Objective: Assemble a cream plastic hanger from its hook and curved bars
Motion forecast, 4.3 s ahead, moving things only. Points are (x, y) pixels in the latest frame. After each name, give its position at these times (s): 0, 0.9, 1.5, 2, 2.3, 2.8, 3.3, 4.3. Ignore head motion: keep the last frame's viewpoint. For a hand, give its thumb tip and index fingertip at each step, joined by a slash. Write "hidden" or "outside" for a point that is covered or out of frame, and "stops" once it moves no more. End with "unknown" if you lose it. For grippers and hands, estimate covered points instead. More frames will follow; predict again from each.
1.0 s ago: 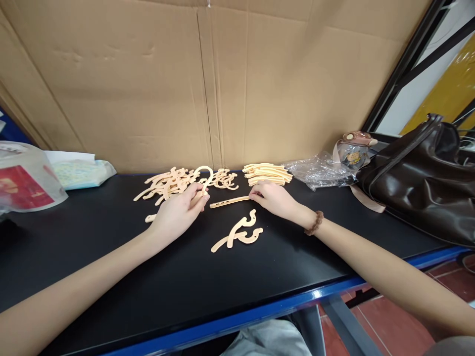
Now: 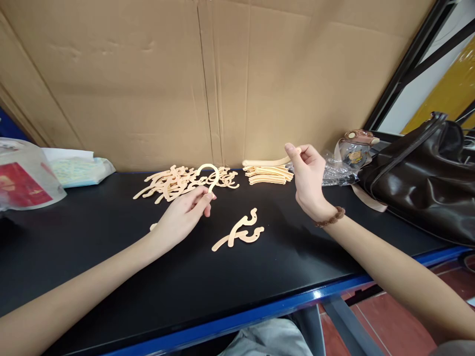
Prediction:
cream hanger hook with attached arm: (197, 198) (209, 217) (213, 224) (211, 225) (213, 225) (213, 225) (213, 226) (238, 204)
cream curved hanger bar: (270, 162) (250, 199) (247, 207) (247, 207) (247, 208) (247, 208) (247, 210) (257, 201)
left hand: (214, 195)/(212, 206) (223, 206)/(227, 216) (227, 219)/(237, 224) (227, 217)/(235, 222) (229, 218)/(234, 225) (229, 218)/(234, 225) (229, 219)/(232, 227) (226, 204)/(228, 205)
right hand: (287, 145)/(296, 159) (237, 209)/(240, 212) (231, 227)/(237, 223) (231, 224)/(238, 220) (231, 225)/(237, 221) (231, 224)/(237, 222) (229, 224)/(236, 222) (251, 199)/(250, 194)

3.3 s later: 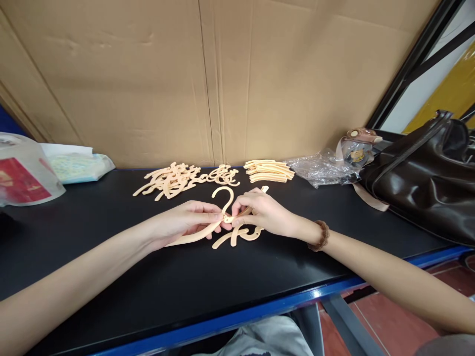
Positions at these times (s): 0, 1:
cream hanger hook with attached arm: (213, 223) (239, 202)
cream curved hanger bar: (247, 208) (257, 199)
left hand: (229, 217)/(232, 225) (226, 202)/(228, 203)
right hand: (229, 222)/(236, 220) (252, 197)/(251, 192)

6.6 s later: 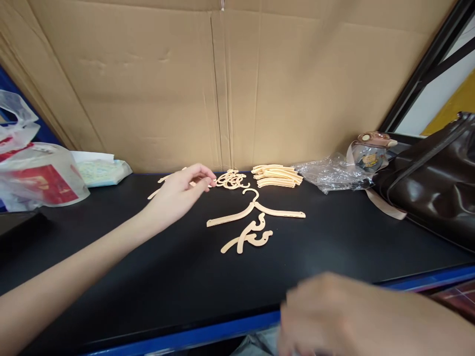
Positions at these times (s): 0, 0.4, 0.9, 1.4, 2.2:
left hand: (212, 179)/(214, 182) (255, 224)/(256, 220) (255, 231)/(249, 237) (255, 224)/(251, 227) (225, 192)/(213, 201)
right hand: (290, 354)/outside (266, 194)/(265, 198) (263, 218)/(255, 215) (261, 213)/(258, 215) (248, 214)/(242, 212)

